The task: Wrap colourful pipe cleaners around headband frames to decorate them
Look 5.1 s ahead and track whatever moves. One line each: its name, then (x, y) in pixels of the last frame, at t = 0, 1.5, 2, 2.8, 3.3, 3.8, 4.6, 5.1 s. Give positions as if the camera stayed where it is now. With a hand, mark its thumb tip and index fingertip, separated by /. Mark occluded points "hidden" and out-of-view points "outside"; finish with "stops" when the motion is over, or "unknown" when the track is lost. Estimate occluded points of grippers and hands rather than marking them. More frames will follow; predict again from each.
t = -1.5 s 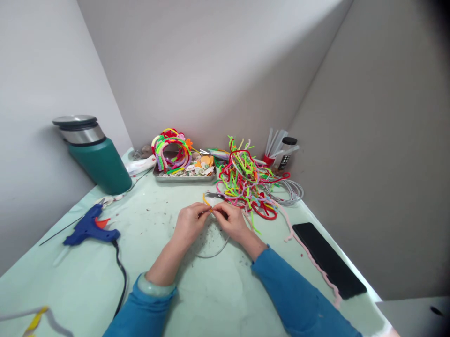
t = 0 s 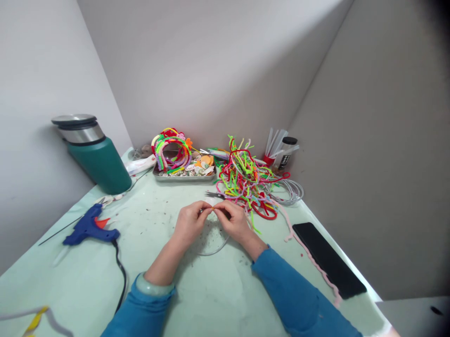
thin grey headband frame: (210, 254) (209, 258) (209, 258) (209, 261) (209, 263) (209, 266) (209, 263) (209, 261)
orange pipe cleaner: (212, 209) (209, 220) (196, 210) (196, 205) (197, 206) (197, 206) (199, 204) (201, 199)
left hand: (211, 209)/(212, 211) (213, 216)/(210, 211) (212, 210)/(211, 212) (211, 208)/(210, 222) (211, 208)/(210, 223) (211, 209)/(208, 223) (209, 204)/(209, 216) (210, 210)/(211, 209)
right hand: (218, 211)/(213, 211) (216, 212)/(210, 212) (216, 213)/(210, 213) (214, 215)/(209, 216) (215, 216)/(209, 219) (214, 218)/(209, 221) (214, 215)/(213, 220) (215, 213)/(214, 217)

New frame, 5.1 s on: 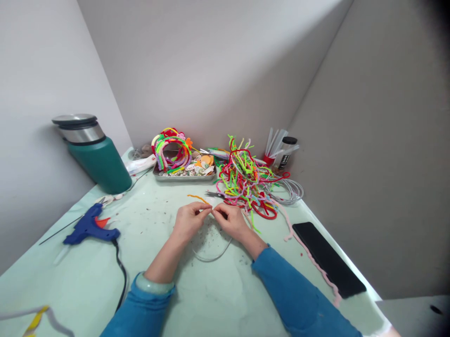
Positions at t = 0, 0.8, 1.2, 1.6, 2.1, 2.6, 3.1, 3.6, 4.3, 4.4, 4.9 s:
orange pipe cleaner: (201, 198) (212, 210) (211, 211) (210, 213) (209, 216) (208, 220) (207, 223) (207, 224) (204, 208) (204, 205) (203, 200)
left hand: (210, 209)/(211, 208) (210, 211)/(212, 212) (210, 211)/(211, 213) (211, 212)/(211, 217) stops

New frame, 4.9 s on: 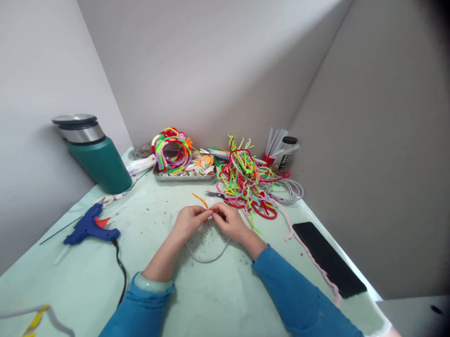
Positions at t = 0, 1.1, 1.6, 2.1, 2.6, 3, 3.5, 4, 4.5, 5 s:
orange pipe cleaner: (202, 200) (204, 200) (203, 202) (203, 204) (210, 197) (214, 198) (213, 199) (210, 202) (211, 211) (209, 215)
left hand: (212, 211)/(209, 219) (212, 213)/(209, 219) (212, 212)/(208, 221) (211, 211)/(205, 223) (210, 209)/(211, 209) (209, 211)/(214, 208) (208, 211)/(214, 208) (209, 212)/(214, 209) (208, 212)/(212, 213) (210, 211)/(211, 213)

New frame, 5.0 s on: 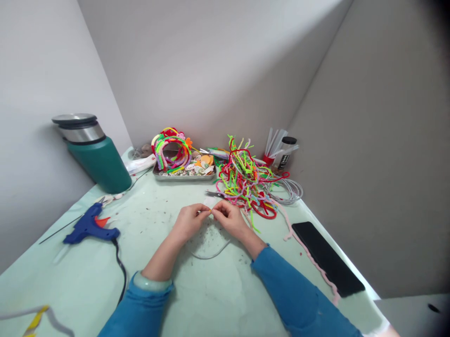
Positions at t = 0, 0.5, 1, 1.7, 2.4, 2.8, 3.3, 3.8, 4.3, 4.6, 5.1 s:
orange pipe cleaner: (209, 214) (207, 219) (205, 223) (207, 220) (207, 224) (206, 219) (207, 215) (206, 210) (205, 210) (204, 208) (203, 214)
left hand: (210, 211)/(211, 213) (210, 211)/(209, 214) (213, 212)/(208, 222) (213, 211)/(209, 221) (214, 219)/(213, 218) (216, 217)/(211, 217) (214, 215)/(208, 214) (215, 214)/(208, 214) (215, 214)/(208, 215) (213, 213)/(207, 213) (212, 216)/(209, 213)

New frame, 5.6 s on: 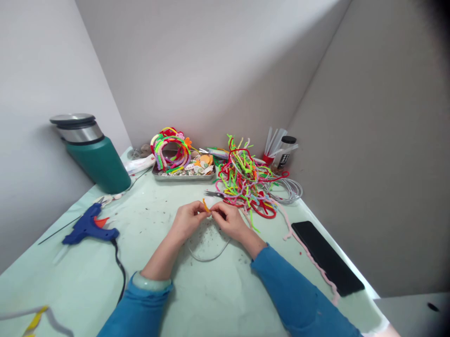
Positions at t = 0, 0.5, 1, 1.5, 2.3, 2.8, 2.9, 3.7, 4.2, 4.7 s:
thin grey headband frame: (209, 260) (209, 260) (208, 262) (209, 260) (209, 271) (210, 269) (210, 268) (210, 262) stops
orange pipe cleaner: (207, 208) (208, 204) (209, 202) (208, 201) (211, 204) (214, 209) (214, 211) (216, 214) (215, 213) (212, 212)
left hand: (210, 213)/(208, 214) (209, 212)/(209, 214) (213, 211)/(209, 213) (213, 209)/(208, 219) (213, 219)/(208, 227) (216, 221)/(215, 223) (216, 220)/(215, 221) (213, 216)/(218, 212) (212, 214)/(217, 210) (209, 212)/(212, 211)

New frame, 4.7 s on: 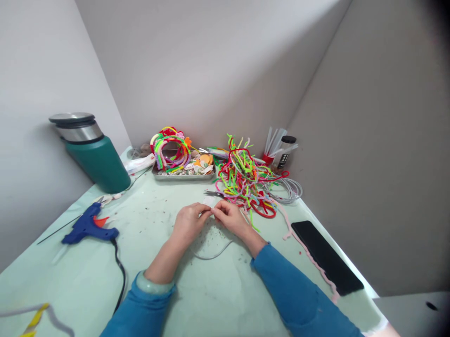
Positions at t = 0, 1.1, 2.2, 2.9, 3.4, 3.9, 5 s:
orange pipe cleaner: (212, 212) (209, 224) (214, 224) (217, 220) (217, 212) (212, 205) (213, 206)
left hand: (210, 212)/(212, 211) (210, 212)/(211, 214) (213, 216)/(213, 218) (210, 216)/(212, 212) (211, 213)/(213, 213) (210, 214)/(209, 216) (211, 215)/(208, 226)

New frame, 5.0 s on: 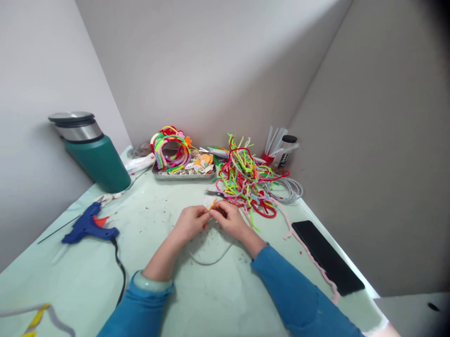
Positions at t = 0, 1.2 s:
left hand: (211, 214)/(208, 225) (215, 215)/(214, 216)

